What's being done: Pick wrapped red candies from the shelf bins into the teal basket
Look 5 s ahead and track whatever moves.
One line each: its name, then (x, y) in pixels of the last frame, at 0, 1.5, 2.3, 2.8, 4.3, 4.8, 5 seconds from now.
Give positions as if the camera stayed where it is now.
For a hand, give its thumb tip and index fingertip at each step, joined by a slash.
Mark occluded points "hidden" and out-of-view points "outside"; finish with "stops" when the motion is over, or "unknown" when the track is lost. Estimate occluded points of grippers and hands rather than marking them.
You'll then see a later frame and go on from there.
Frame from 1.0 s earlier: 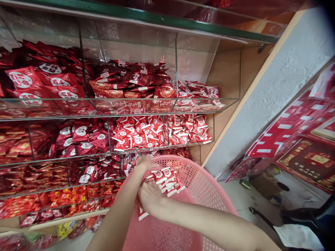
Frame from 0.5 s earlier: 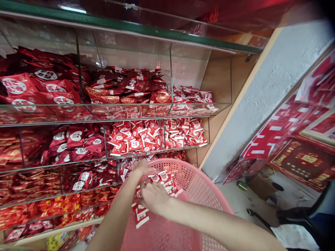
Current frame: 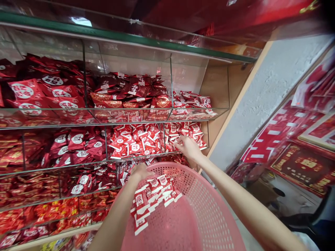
right hand: (176, 144)/(178, 143) (168, 171)/(166, 171) (145, 185)/(146, 181) (166, 150)/(167, 156) unknown

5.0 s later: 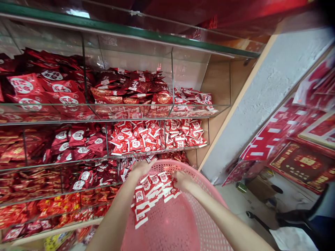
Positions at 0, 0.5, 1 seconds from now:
small red and white wrapped candy: (174, 180) (179, 156) (180, 136)
right hand: (176, 183)/(173, 181) (180, 157)/(180, 160) (183, 139)/(181, 141)

